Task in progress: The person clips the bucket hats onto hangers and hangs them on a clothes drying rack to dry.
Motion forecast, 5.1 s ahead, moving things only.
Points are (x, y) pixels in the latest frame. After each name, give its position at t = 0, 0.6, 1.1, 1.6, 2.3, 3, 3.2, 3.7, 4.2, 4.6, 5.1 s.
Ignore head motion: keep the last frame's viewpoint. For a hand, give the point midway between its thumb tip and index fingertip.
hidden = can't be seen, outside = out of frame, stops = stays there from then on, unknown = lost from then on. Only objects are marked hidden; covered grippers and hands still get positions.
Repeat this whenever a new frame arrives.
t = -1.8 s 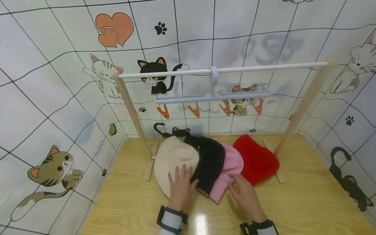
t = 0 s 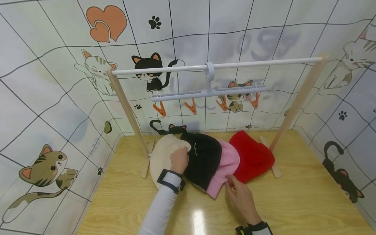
beige bucket hat: (166, 156) (158, 155) (169, 140) (167, 139) (167, 140) (170, 139) (170, 140) (169, 138) stops
left hand: (188, 154) (177, 145) (169, 140) (164, 135) (162, 134) (163, 133) (163, 134) (162, 131) (160, 129) stops
right hand: (229, 182) (229, 180) (228, 180) (222, 181) (210, 153) (194, 140) (189, 134) (172, 116) (165, 106) (161, 102) (160, 103)

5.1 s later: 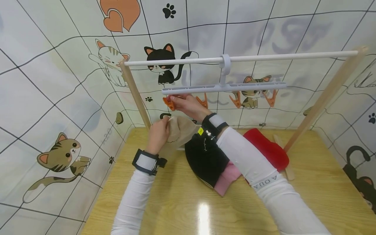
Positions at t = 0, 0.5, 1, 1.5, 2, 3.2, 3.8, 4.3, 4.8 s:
beige bucket hat: (179, 132) (177, 130) (177, 131) (176, 131) (174, 132) (174, 133) (170, 133) (170, 134) (166, 142)
pale blue hanger with orange clips: (223, 87) (223, 88) (227, 90) (223, 90) (222, 90) (218, 87) (205, 84) stops
left hand: (171, 122) (170, 120) (170, 119) (170, 119) (167, 117) (166, 119) (160, 120) (161, 119) (160, 115)
right hand: (171, 97) (169, 100) (173, 99) (171, 101) (170, 101) (184, 116) (198, 129) (209, 131) (215, 132)

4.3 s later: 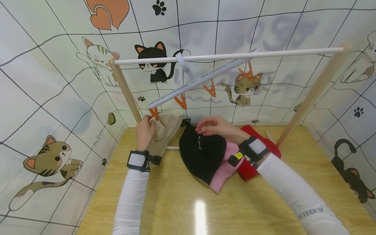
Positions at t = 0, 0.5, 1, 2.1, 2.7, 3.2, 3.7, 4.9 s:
beige bucket hat: (164, 133) (165, 141) stops
black bucket hat: (201, 153) (201, 153) (201, 153) (201, 153) (201, 153) (201, 153) (201, 153) (189, 144)
left hand: (154, 119) (153, 115) (174, 122) (220, 143) (229, 148) (226, 149) (219, 148) (203, 145)
right hand: (203, 129) (209, 131) (215, 133) (231, 135) (231, 137) (232, 140) (233, 142) (231, 144)

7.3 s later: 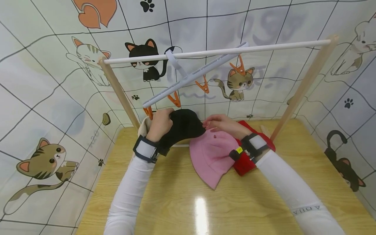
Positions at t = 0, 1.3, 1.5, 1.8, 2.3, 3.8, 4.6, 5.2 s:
left hand: (173, 117) (179, 122) (180, 121) (181, 118) (177, 114) (175, 111) (175, 109) (185, 110)
right hand: (208, 123) (175, 93) (176, 94) (178, 95) (178, 95) (180, 96) (208, 111) (217, 124)

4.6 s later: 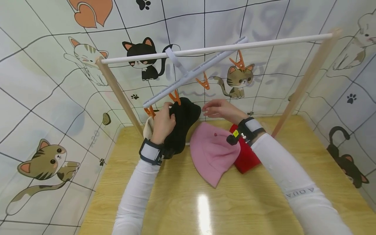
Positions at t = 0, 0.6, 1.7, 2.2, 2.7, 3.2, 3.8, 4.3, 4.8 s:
pink bucket hat: (213, 153) (213, 153) (213, 153) (213, 153) (213, 153) (212, 145) (206, 145) (202, 145) (202, 145)
left hand: (174, 108) (184, 108) (220, 134) (226, 141) (233, 150) (233, 157) (228, 158) (222, 156) (221, 158)
right hand: (208, 109) (217, 122) (227, 125) (231, 128) (235, 130) (237, 132) (238, 134) stops

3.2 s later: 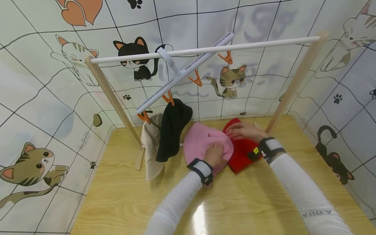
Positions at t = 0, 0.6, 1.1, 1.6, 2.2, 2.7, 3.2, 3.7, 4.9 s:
pink bucket hat: (206, 146) (198, 147) (195, 148) (195, 149) (193, 148) (189, 145) (185, 143) (197, 138) (202, 137)
left hand: (227, 157) (222, 159) (216, 157) (215, 159) (214, 156) (213, 149) (210, 141) (209, 133) (206, 124)

